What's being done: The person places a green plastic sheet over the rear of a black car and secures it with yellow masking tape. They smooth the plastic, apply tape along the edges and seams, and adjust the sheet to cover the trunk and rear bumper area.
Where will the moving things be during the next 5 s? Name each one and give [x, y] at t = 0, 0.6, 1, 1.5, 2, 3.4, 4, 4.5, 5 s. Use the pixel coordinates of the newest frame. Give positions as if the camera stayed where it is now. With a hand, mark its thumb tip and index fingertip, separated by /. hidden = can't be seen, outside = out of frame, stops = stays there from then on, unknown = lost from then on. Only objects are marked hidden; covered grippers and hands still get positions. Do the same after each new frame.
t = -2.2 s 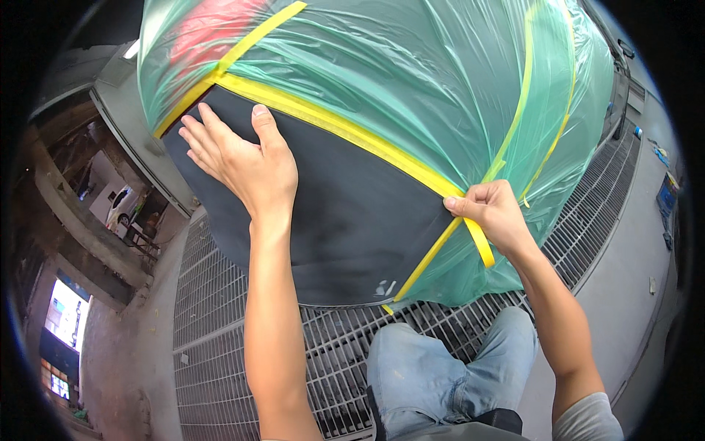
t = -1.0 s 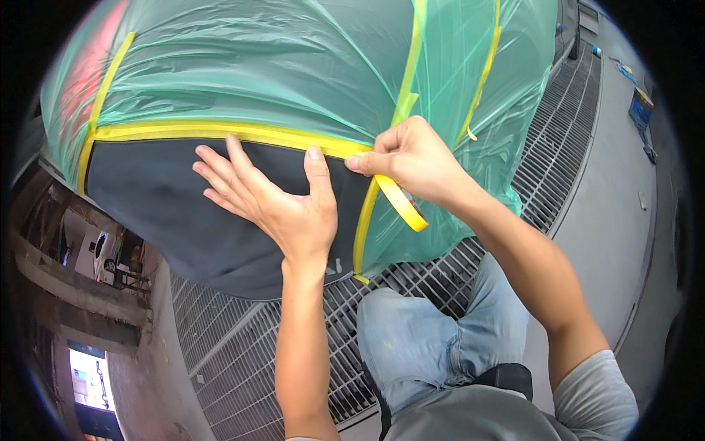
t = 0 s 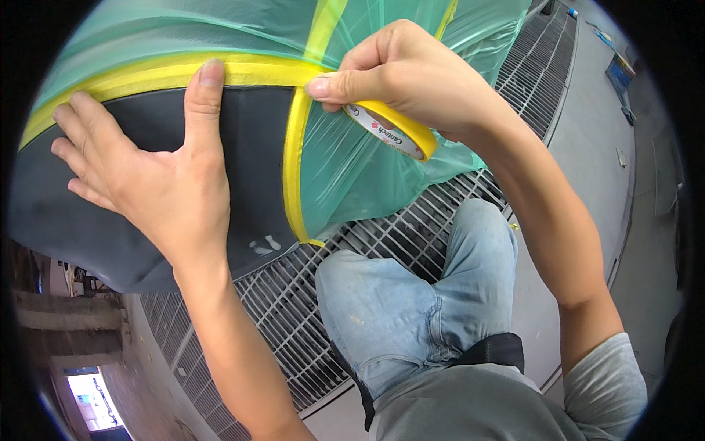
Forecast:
yellow masking tape roll: [390, 129] [389, 130] [397, 134] [379, 154] [452, 148] [453, 20] outside hidden hidden
left hand: [236, 73]/[83, 79] [243, 73]/[85, 79] [301, 80]/[102, 81] [301, 83]/[104, 90] [354, 152]/[288, 92] unknown
right hand: [308, 94]/[342, 113] [303, 96]/[335, 110] [314, 97]/[345, 112] [340, 111]/[339, 122] [430, 152]/[433, 113] [294, 79]/[296, 25] [192, 71]/[169, 5] unknown

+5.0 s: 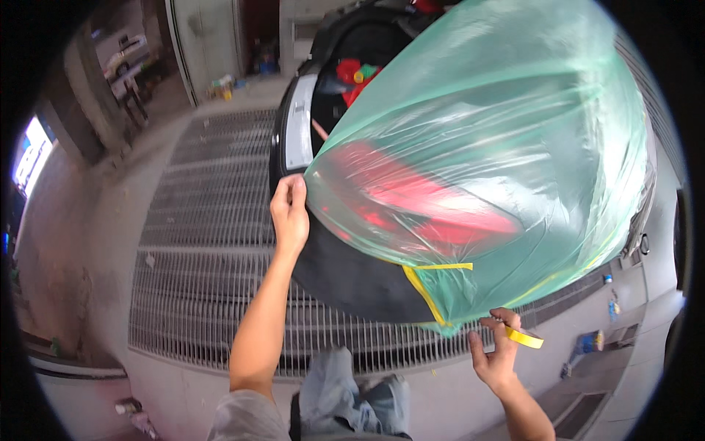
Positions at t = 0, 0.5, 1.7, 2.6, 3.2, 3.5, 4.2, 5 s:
yellow masking tape roll: [523, 336] [355, 335] [272, 228] [275, 218] [277, 218] [277, 222] [277, 223] [281, 249]
left hand: [298, 178]/[305, 178] [313, 193]/[328, 197] [340, 200]/[343, 205] [351, 207]/[356, 204] [351, 203]/[355, 205] [351, 204]/[355, 209] [343, 204]/[351, 207] [332, 209]/[344, 213]
right hand: [472, 337]/[483, 324] [319, 345]/[329, 319] [224, 234]/[263, 209] [226, 228]/[264, 205] [226, 240]/[268, 195] [229, 234]/[266, 207] [228, 238]/[267, 214] [257, 264]/[294, 239]

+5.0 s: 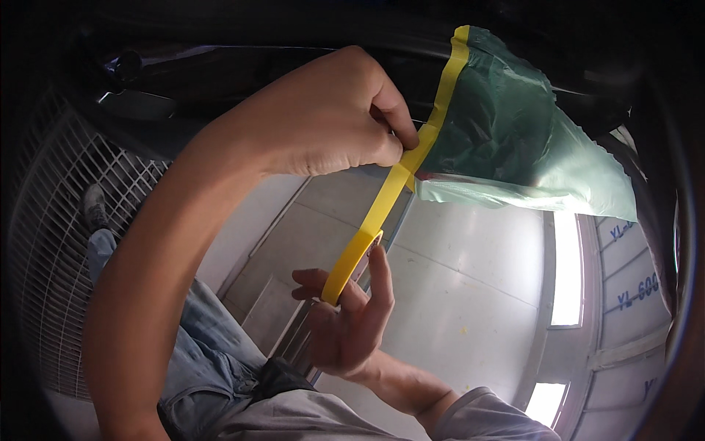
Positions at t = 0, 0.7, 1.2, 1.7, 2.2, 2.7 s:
yellow masking tape roll: [351, 268] [372, 230] [381, 212] [357, 220] [373, 250] [387, 235]
left hand: [391, 155]/[395, 145] [386, 156]/[395, 138] [413, 151]/[417, 130] [411, 148]/[415, 126] [376, 249]/[377, 196] [339, 207]/[352, 199]
right hand: [319, 302]/[371, 249] [381, 195]/[380, 193] [385, 194]/[386, 192] [354, 203]/[357, 200] [384, 223]/[378, 218] [389, 209]/[386, 205]

